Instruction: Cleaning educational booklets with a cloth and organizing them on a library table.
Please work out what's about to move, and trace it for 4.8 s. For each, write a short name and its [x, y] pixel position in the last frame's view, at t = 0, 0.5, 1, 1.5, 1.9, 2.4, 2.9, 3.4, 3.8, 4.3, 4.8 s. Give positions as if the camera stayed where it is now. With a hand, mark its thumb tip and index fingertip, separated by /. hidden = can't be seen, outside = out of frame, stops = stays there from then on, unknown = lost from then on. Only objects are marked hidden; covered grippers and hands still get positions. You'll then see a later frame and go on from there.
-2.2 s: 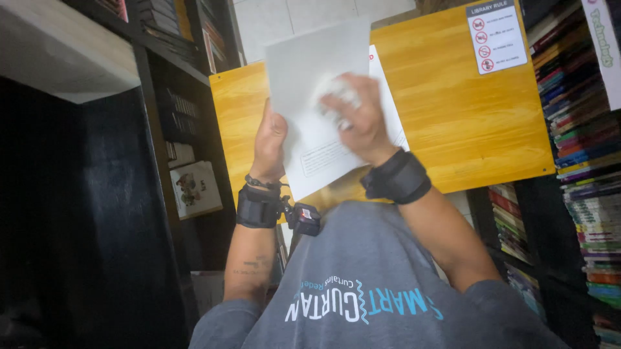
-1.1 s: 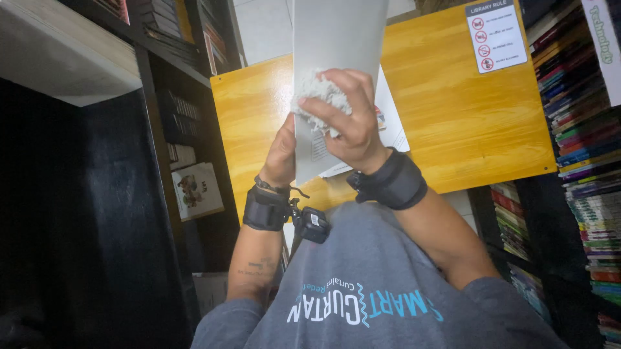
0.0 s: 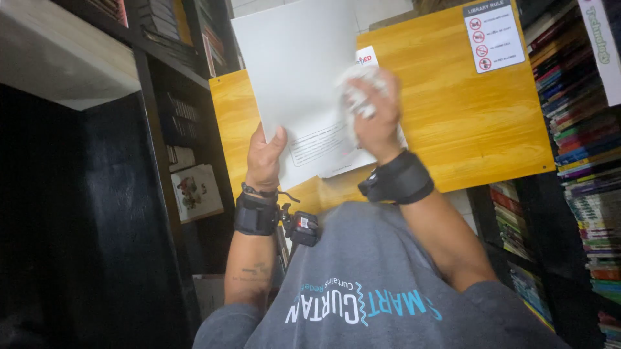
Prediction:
white music booklet: [299, 89] [290, 90] [314, 71] [306, 67] [309, 71] [299, 70] [296, 65] [283, 66] [297, 70] [295, 65] [295, 61]
crumpled white cloth: [359, 95] [338, 111] [302, 113] [297, 123] [321, 123] [335, 116] [325, 137] [343, 107] [324, 113] [313, 138] [305, 152]
left hand: [281, 130]/[286, 108] [277, 127]/[283, 105] [270, 125]/[295, 92] [269, 133]/[297, 102] [289, 122]/[296, 103] [271, 125]/[289, 109] [271, 119]/[287, 100] [262, 122]/[276, 101] [260, 119]/[296, 95] [268, 113]/[288, 92] [268, 111]/[285, 94]
right hand: [354, 102]/[351, 80] [329, 120]/[328, 100] [313, 132]/[289, 118] [306, 148]/[286, 127] [327, 140]/[311, 127] [343, 134]/[322, 120] [325, 150]/[308, 139] [345, 139]/[330, 111] [334, 133]/[310, 117] [320, 148]/[303, 136] [308, 171]/[291, 165]

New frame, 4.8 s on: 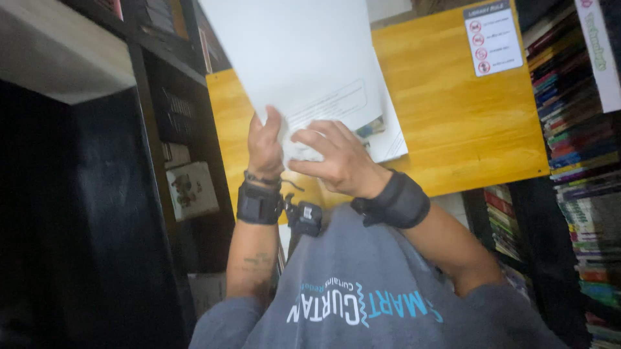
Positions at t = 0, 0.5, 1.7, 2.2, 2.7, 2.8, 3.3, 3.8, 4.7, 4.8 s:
white music booklet: [299, 53] [282, 57] [303, 101] [347, 85] [364, 95] [365, 96] stops
crumpled white cloth: [306, 146] [332, 137] [370, 114] [364, 131] [364, 131] hidden hidden hidden hidden hidden
left hand: [270, 103]/[288, 87] [265, 110]/[283, 92] [282, 138]/[289, 119] [340, 118]/[339, 94] [368, 148]/[365, 95] [367, 150]/[366, 97] stops
right hand: [309, 166]/[292, 159] [342, 150]/[318, 138] [367, 118]/[373, 95] [363, 113]/[361, 90] [369, 126]/[370, 94] [368, 128]/[370, 97] stops

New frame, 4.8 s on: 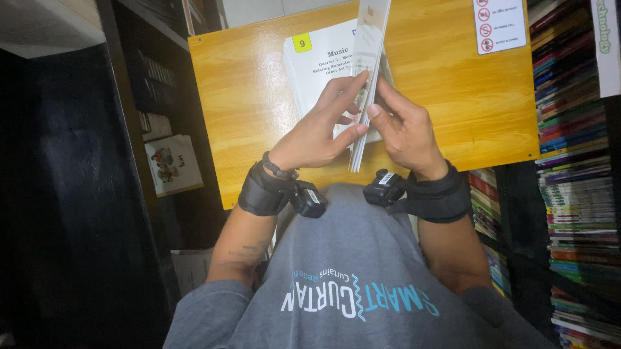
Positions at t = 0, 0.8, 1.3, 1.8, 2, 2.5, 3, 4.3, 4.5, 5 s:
white music booklet: [369, 72] [362, 63] [355, 52] [358, 52] [358, 51] [351, 53] [351, 54] [342, 65] [352, 88] [289, 86]
left hand: [365, 131]/[368, 74] [313, 110]/[315, 60] [261, 106]/[254, 73] [286, 113]/[263, 78] [282, 110]/[265, 88] [267, 112]/[258, 108] [265, 113]/[259, 109] [307, 130]/[303, 108] [352, 145]/[346, 107] [288, 153]/[282, 122]
right hand: [370, 108]/[371, 73] [415, 97]/[406, 67] [454, 97]/[450, 79] [452, 101]/[453, 84] [452, 101]/[452, 85] [452, 100]/[454, 82] [452, 99]/[453, 82] [392, 112]/[384, 84] [354, 130]/[355, 90] [339, 104]/[332, 81]

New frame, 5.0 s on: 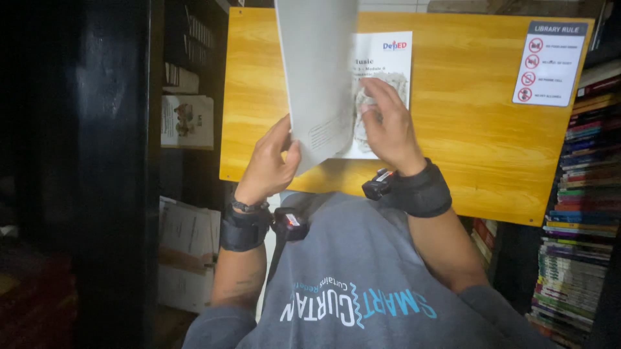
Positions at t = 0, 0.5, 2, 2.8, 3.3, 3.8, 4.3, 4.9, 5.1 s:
white music booklet: [318, 78] [275, 63] outside outside outside outside stops
crumpled white cloth: [381, 102] [381, 102] [381, 102] [381, 102] [381, 102] [381, 102] [381, 102] [429, 60] [422, 63]
white music booklet: [364, 82] [364, 82] [364, 82] [364, 82] [364, 82] [364, 82] [364, 82] [364, 82] [397, 51]
left hand: [298, 144]/[301, 112] [211, 116]/[215, 93] outside outside outside outside outside [376, 25]/outside [381, 29]/outside
right hand: [363, 109]/[362, 84] [320, 90]/[328, 62] outside outside outside outside outside [439, 54]/[474, 13] [419, 64]/[434, 27]

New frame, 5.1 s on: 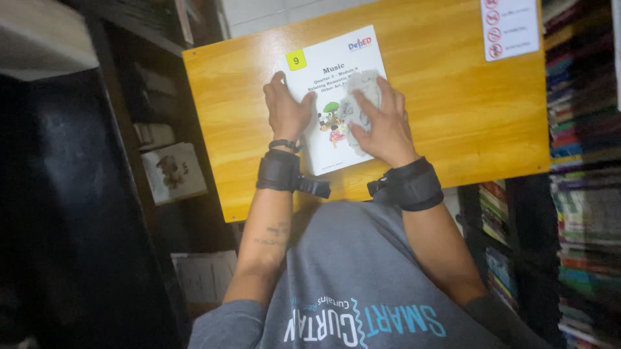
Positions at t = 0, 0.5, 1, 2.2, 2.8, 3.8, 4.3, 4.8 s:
crumpled white cloth: [362, 107] [355, 116] [325, 124] [187, 181] [205, 179] [197, 190] [199, 190] [202, 192]
white music booklet: [336, 99] [327, 110] [321, 119] [295, 109] [293, 117] [300, 117] stops
left hand: [310, 94]/[278, 70] [297, 109]/[274, 95] [288, 138]/[279, 106] [249, 167]/[251, 130] [247, 165]/[249, 127] [251, 168]/[251, 133] stops
right hand: [353, 128]/[355, 93] [361, 116]/[362, 96] [356, 125]/[339, 89] [222, 187]/[208, 165] [247, 154]/[245, 135] [238, 178]/[211, 168] [241, 172]/[215, 155] [241, 179]/[217, 161]

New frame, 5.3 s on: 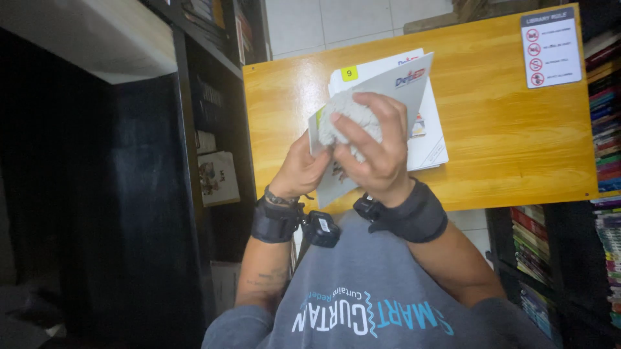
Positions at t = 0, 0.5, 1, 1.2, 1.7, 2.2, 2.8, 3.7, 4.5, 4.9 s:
crumpled white cloth: [349, 120] [378, 104] [347, 81] [386, 37] [386, 19] [386, 47] [386, 77] [395, 61] [449, 19] outside
white music booklet: [365, 124] [360, 132] [345, 110] [350, 88] [371, 96] [389, 136] [365, 132] [408, 54] [451, 8] outside
left hand: [330, 145]/[337, 115] [334, 140]/[340, 112] [325, 110]/[337, 86] [325, 90]/[337, 69] [336, 92]/[343, 69] [328, 101]/[344, 81] [344, 128]/[352, 105] [338, 65]/[385, 21] [381, 18]/outside outside
right hand: [342, 140]/[337, 117] [371, 117]/[371, 92] [342, 92]/[339, 66] [383, 48]/[387, 19] [365, 33]/outside unknown

